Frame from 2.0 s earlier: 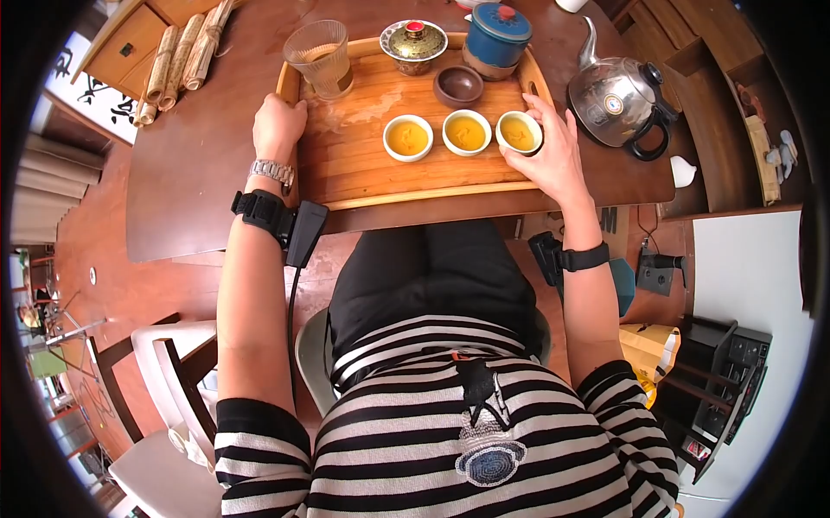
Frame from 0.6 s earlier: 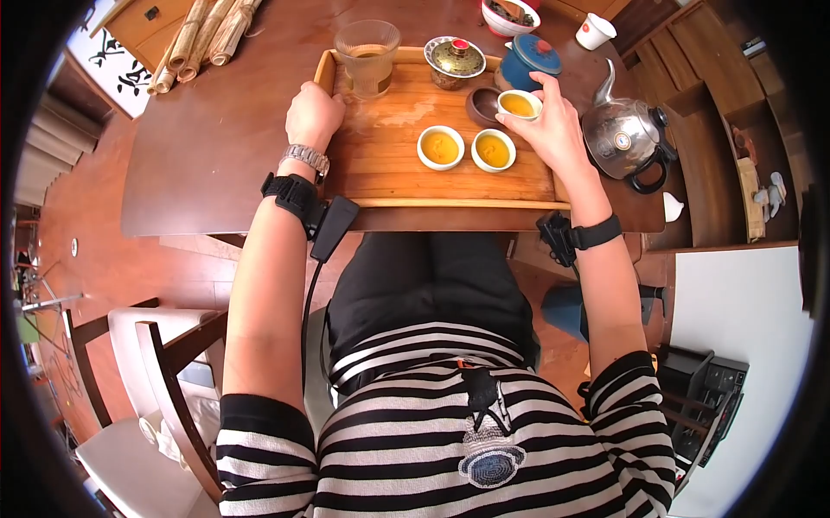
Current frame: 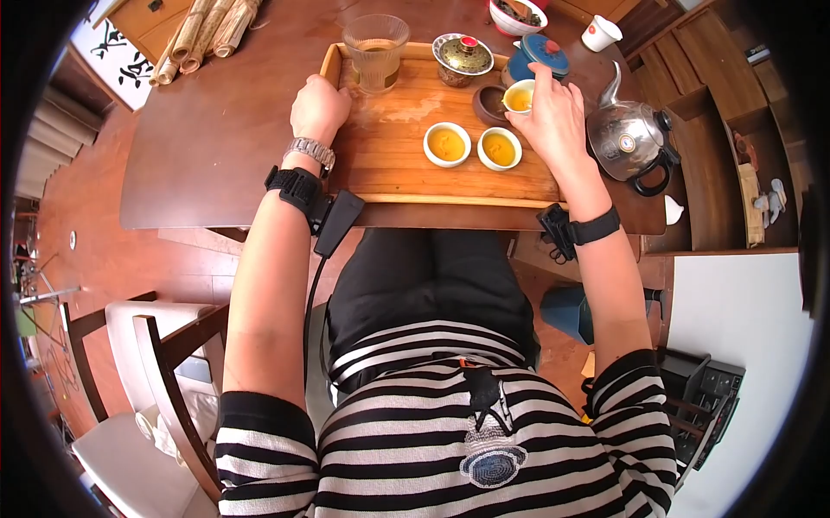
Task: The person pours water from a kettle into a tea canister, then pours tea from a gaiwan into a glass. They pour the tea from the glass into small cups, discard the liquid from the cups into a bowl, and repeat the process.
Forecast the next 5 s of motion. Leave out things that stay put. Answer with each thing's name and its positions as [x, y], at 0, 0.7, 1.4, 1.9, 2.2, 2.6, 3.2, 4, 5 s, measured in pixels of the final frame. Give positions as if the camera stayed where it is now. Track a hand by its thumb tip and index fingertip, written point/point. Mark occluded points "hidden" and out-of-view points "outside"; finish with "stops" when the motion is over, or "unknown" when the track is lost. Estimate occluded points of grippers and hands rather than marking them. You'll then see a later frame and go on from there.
small pale green teacup: [521, 98] [535, 125] [546, 148] [544, 154] [538, 158] stops
small pale green teacup: [499, 149] [499, 149] [499, 149] [499, 149] [499, 149] [499, 147] [503, 146] [524, 97] [506, 97]
right hand: [514, 113]/[532, 67] [510, 99]/[491, 71] [531, 159]/[560, 125] [528, 166]/[555, 130] [506, 168]/[535, 124] [490, 167]/[520, 121] [493, 166]/[524, 117] [513, 108]/[543, 71] [525, 102]/[501, 67]

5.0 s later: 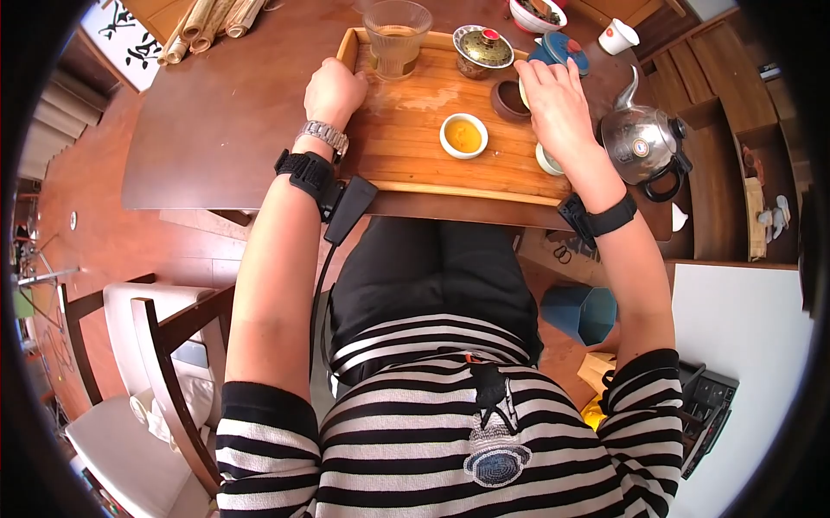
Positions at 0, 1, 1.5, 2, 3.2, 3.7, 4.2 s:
small pale green teacup: [525, 93] [517, 148] [525, 149] stops
small pale green teacup: [463, 136] [463, 136] [463, 136] [463, 136] [462, 137] [545, 100] [544, 103]
right hand: [544, 99]/[522, 63] [507, 172]/[521, 119] [512, 118]/[543, 85] [501, 112]/[531, 77] [458, 159]/[473, 98] [536, 117]/[558, 68] [534, 119]/[557, 75]

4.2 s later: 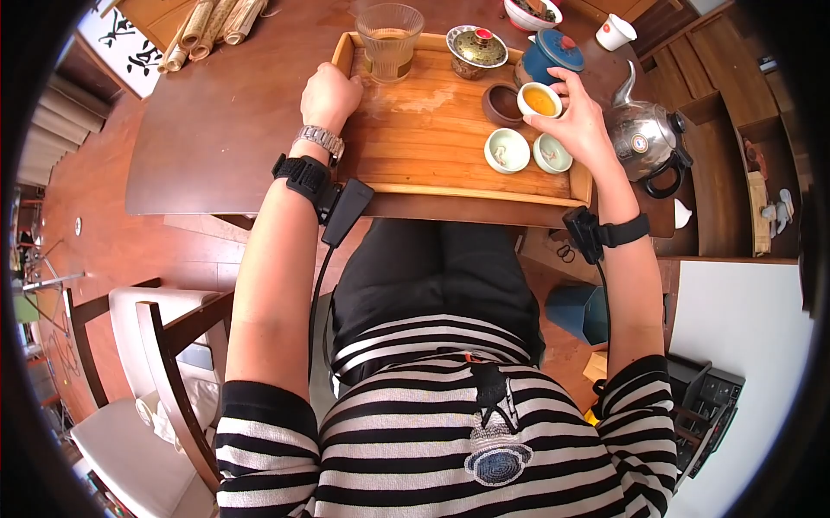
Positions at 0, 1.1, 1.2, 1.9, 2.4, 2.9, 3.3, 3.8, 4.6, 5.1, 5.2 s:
small pale green teacup: [539, 101] [450, 142] stops
blue lid with red knob: [562, 48] [562, 48] [562, 48] [562, 48] [562, 48] [557, 49] [557, 44] [593, 84] [547, 122] stops
right hand: [529, 117]/[551, 72] [448, 164]/[454, 109] [447, 164]/[455, 110] [544, 148]/[561, 120] [549, 175]/[564, 133] [559, 44]/[571, 40] [562, 38]/[571, 39] [602, 80]/[595, 74] [545, 127]/[551, 121] [528, 113]/[543, 103] [512, 112]/[534, 88]

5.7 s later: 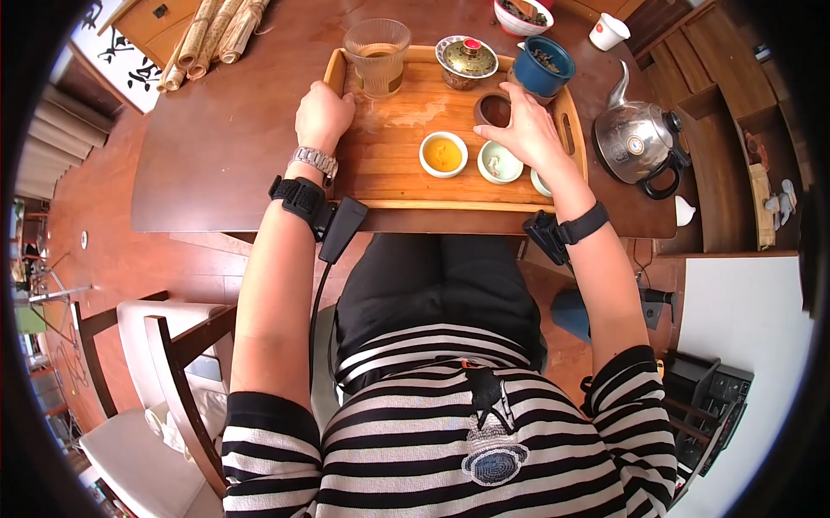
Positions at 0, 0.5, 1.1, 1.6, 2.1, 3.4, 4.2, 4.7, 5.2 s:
small pale green teacup: [444, 154] [444, 154] [444, 154] [444, 154] [444, 154] [444, 154] [539, 53] [561, 48] [572, 41]
brown clay bowl: [493, 113] [521, 91] [574, 46] [560, 49] [553, 43] [471, 112] stops
right hand: [481, 130]/[507, 86] [507, 110]/[532, 64] [570, 61]/[584, 19] [580, 52]/[539, 12] [539, 63]/[554, 10] [444, 178]/[438, 114] [529, 71]/[536, 16] [579, 47]/[550, 11] [579, 53]/[563, 10]

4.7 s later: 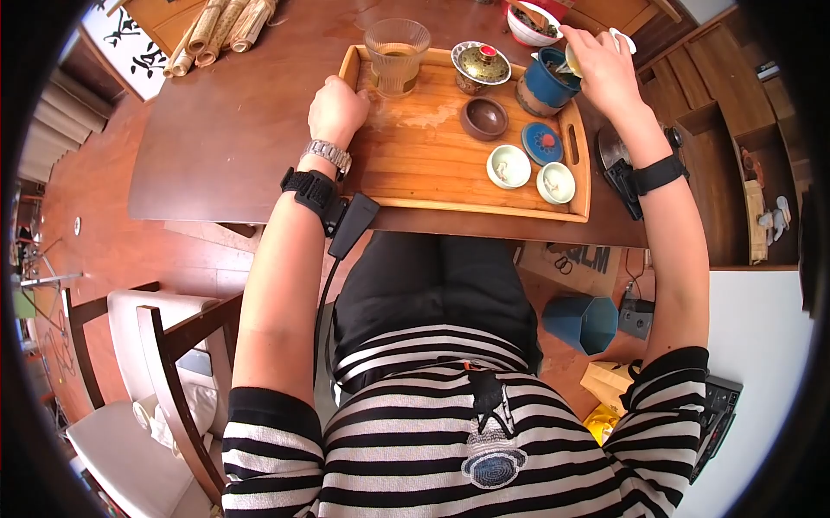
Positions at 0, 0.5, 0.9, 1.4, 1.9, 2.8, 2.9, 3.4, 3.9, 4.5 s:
small pale green teacup: [572, 61] [583, 55] [491, 119] [450, 158] stops
blue lid with red knob: [542, 142] [542, 142] [542, 142] [542, 142] [539, 142] [570, 70] [575, 64] [559, 65] stops
right hand: [590, 61]/[566, 25] [590, 67]/[577, 25] [485, 142]/[492, 84] [448, 181]/[451, 129] [538, 136]/[551, 126] [574, 65]/[579, 63] [576, 58]/[580, 56] [563, 57]/[565, 54] [556, 58]/[564, 55] [610, 152]/[605, 143]

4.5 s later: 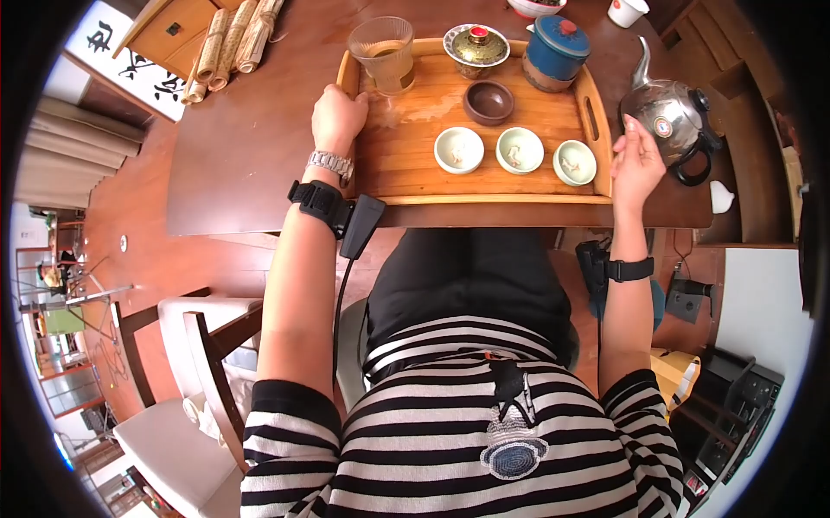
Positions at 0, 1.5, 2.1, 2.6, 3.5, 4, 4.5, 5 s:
left hand: [367, 96]/[339, 99] [349, 87]/[354, 99] [339, 86]/[352, 101] [345, 85]/[349, 100] stops
right hand: [629, 123]/[624, 113] [623, 139]/[618, 134] [622, 136]/[617, 154] [622, 135]/[619, 160] [773, 353]/[766, 326] [762, 374]/[757, 353] [756, 386]/[752, 372] [754, 397]/[748, 388]

